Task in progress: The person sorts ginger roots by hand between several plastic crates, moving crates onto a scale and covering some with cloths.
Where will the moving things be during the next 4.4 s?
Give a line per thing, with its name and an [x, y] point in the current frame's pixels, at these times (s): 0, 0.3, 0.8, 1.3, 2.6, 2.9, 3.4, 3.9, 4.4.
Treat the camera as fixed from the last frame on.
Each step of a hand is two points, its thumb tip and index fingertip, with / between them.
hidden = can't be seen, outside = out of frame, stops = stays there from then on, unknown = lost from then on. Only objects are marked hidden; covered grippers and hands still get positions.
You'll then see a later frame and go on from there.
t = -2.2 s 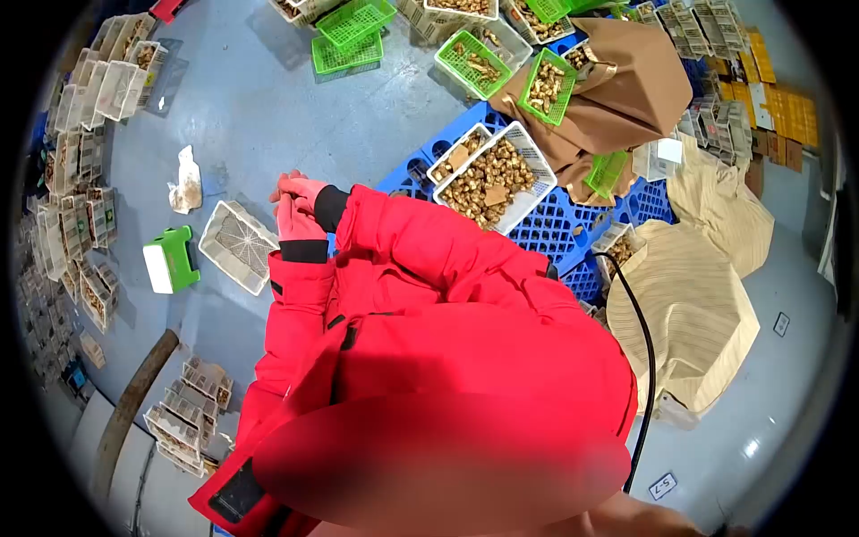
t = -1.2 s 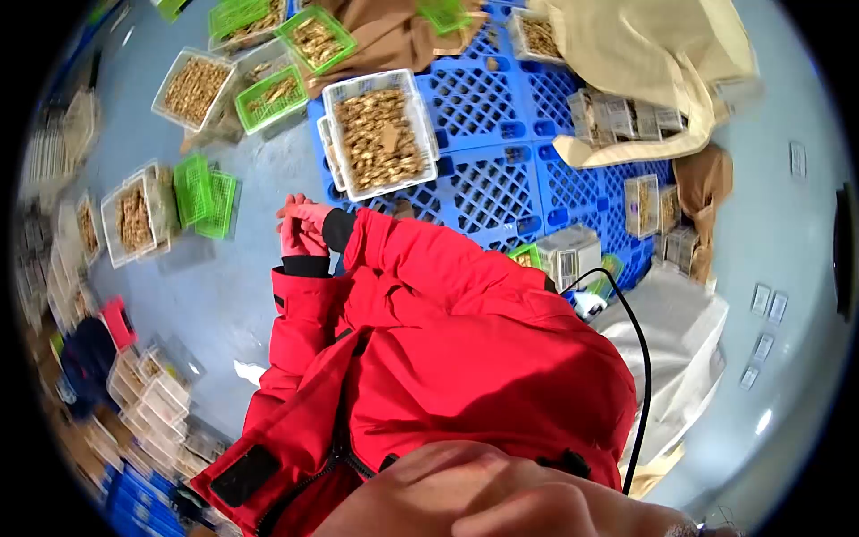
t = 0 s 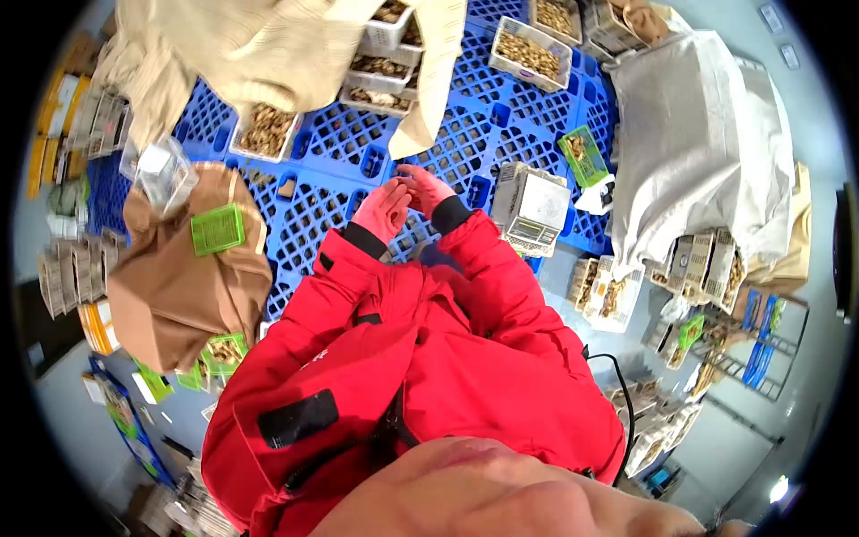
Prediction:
beige striped cloth: [275, 47] [275, 47] [275, 47] [275, 47] outside outside outside outside outside
left hand: [380, 191]/[394, 184] [419, 92]/[426, 91] [427, 31]/[431, 31] outside outside outside unknown
right hand: [415, 170]/[401, 170] [494, 104]/[481, 107] [525, 11]/[521, 9] [505, 1]/[503, 7] outside outside unknown

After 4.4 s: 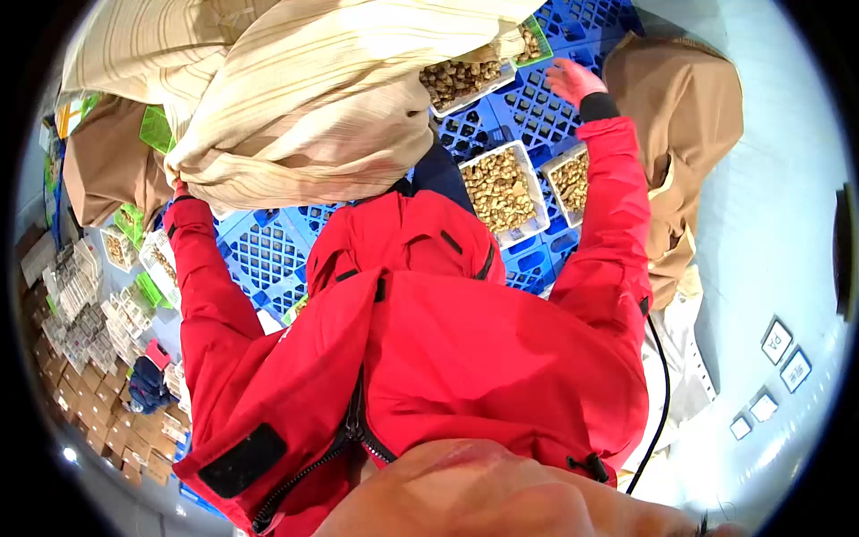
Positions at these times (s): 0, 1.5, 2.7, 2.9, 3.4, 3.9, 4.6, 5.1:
beige striped cloth: [302, 94] [263, 66] [292, 103] [302, 81] [346, 6] [346, 6] outside outside
left hand: [180, 178]/[193, 175] [191, 213]/[198, 201] [204, 191]/[210, 192] [196, 198]/[199, 196] [367, 59]/[373, 45] [446, 89]/[451, 88] [501, 109]/[501, 107] [498, 116]/[496, 119]

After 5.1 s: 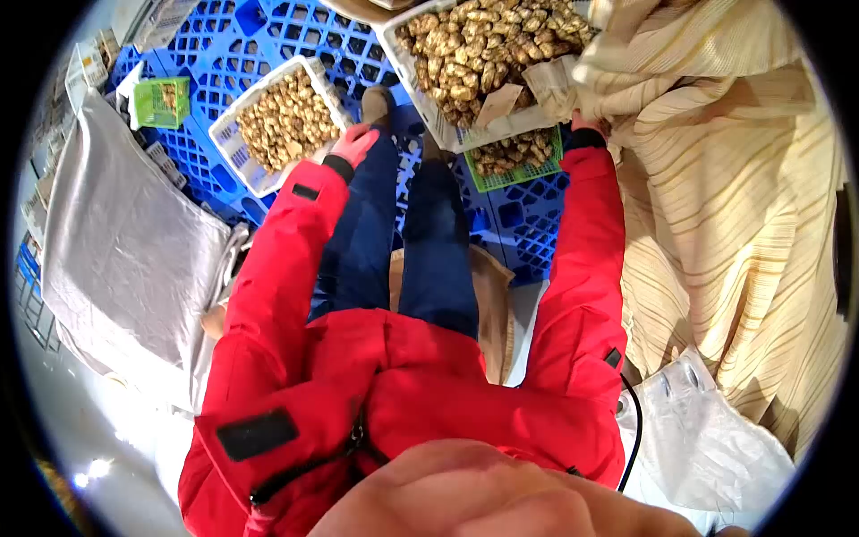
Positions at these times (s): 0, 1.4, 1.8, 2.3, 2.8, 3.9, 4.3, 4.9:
beige striped cloth: [711, 188] [235, 147] stops
white plastic crate of ginger: [490, 58] [448, 75] [344, 141] [282, 161] [285, 162] [293, 157] stops
left hand: [373, 134]/[372, 128] [357, 125]/[357, 121] [270, 202]/[267, 199] [285, 238]/[285, 236] [291, 229]/[296, 227] [262, 205]/[254, 204] [275, 202]/[267, 201] [254, 236]/[256, 225]
right hand: [574, 92]/[581, 88] [571, 83]/[570, 82] [430, 125]/[427, 112] [278, 107]/[282, 94] [264, 116]/[261, 100] [249, 187]/[253, 178] [275, 192]/[267, 174] [286, 184]/[288, 181]

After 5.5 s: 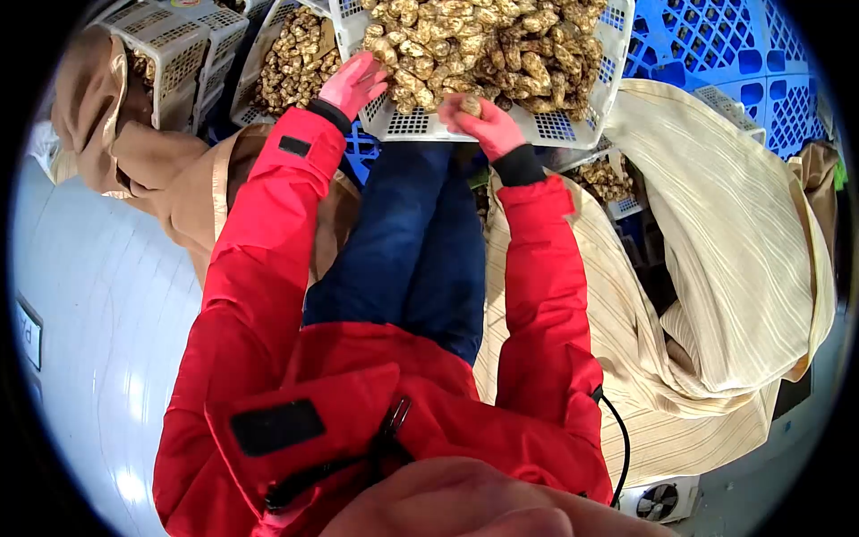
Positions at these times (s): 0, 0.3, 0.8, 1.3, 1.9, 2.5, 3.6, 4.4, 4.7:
white paper label: hidden hidden hidden hidden [463, 111] [413, 83] [375, 25] stops
ginger root piece: hidden hidden hidden hidden hidden hidden [475, 126] [501, 110] [529, 145]
ginger root piece: [470, 106] [501, 104] hidden hidden hidden hidden hidden hidden hidden
left hand: [362, 61]/[371, 56] [401, 89]/[406, 85] [384, 110]/[390, 104] [418, 89]/[425, 84] [459, 126]/[449, 103] [405, 97]/[399, 87] [472, 106]/[484, 99] [466, 77]/[482, 83] [511, 116]/[532, 121]
right hand: [462, 117]/[452, 98] [490, 111]/[509, 92] [443, 84]/[451, 71] [472, 117]/[475, 102] [541, 114]/[556, 98] [540, 119]/[534, 106] [548, 92]/[548, 85] [516, 106]/[532, 72] [529, 161]/[548, 140]

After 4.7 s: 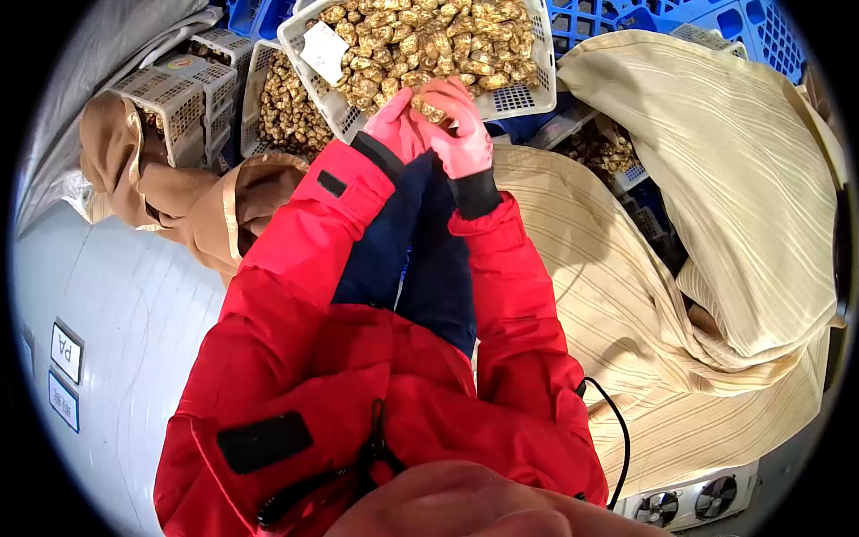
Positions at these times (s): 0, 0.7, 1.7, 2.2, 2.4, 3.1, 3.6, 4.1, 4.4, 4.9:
beige striped cloth: [685, 282] [685, 282] [685, 282] [652, 370] [648, 367] [641, 338] stops
white plastic crate of ginger: [423, 51] [423, 51] [423, 51] [423, 51] [423, 51] [423, 51] [417, 58] [450, 99] [495, 140] [543, 139]
ginger root piece: [429, 107] [487, 121] [623, 273] hidden hidden hidden hidden hidden hidden hidden
left hand: [407, 88]/[435, 88] [462, 83]/[499, 86] [545, 195]/[545, 196] [538, 193]/[536, 191] [534, 193]/[532, 194] [396, 144]/[410, 146] [292, 70]/[304, 68] [315, 73]/[323, 60] [416, 76]/[426, 63] [514, 80]/[507, 69]
right hand: [431, 120]/[432, 94] [511, 153]/[536, 126] [628, 278]/[627, 271] [642, 303]/[644, 300] [642, 294]/[647, 296] [543, 239]/[550, 239] [560, 66]/[570, 59] [560, 177]/[564, 168] [567, 222]/[570, 218] [603, 218]/[608, 214]

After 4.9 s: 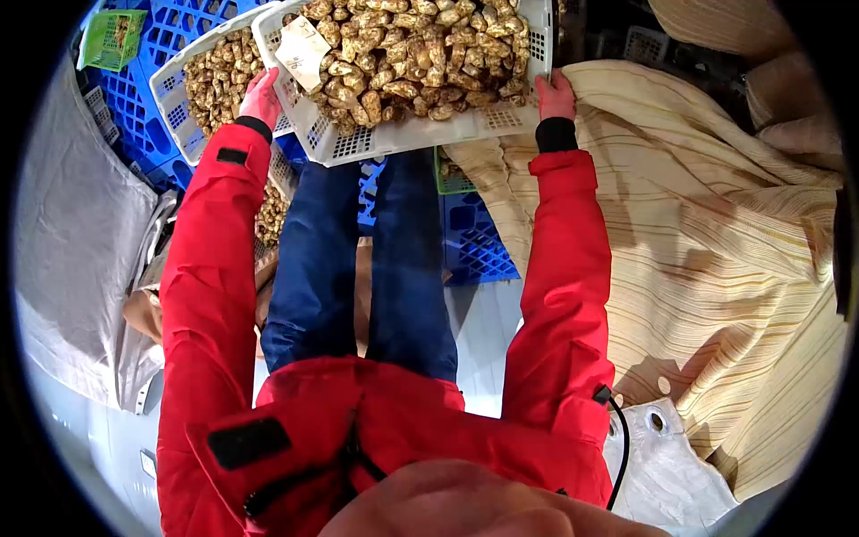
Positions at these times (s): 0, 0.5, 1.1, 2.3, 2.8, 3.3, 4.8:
beige striped cloth: [691, 235] [704, 277] [684, 242] stops
white plastic crate of ginger: [409, 64] [410, 61] [408, 66] [504, 71] [300, 111] [217, 148] [210, 118]
left hand: [276, 71]/[275, 67] [273, 71]/[270, 68] [273, 72]/[274, 66] [394, 46]/[392, 33] [188, 190]/[193, 182] [201, 220]/[209, 214] [186, 93]/[179, 90]
right hand: [542, 74]/[551, 64] [583, 173]/[596, 180] [529, 96]/[539, 104] [596, 153]/[601, 146] [442, 126]/[450, 105] [174, 70]/[176, 50] [541, 73]/[541, 70]

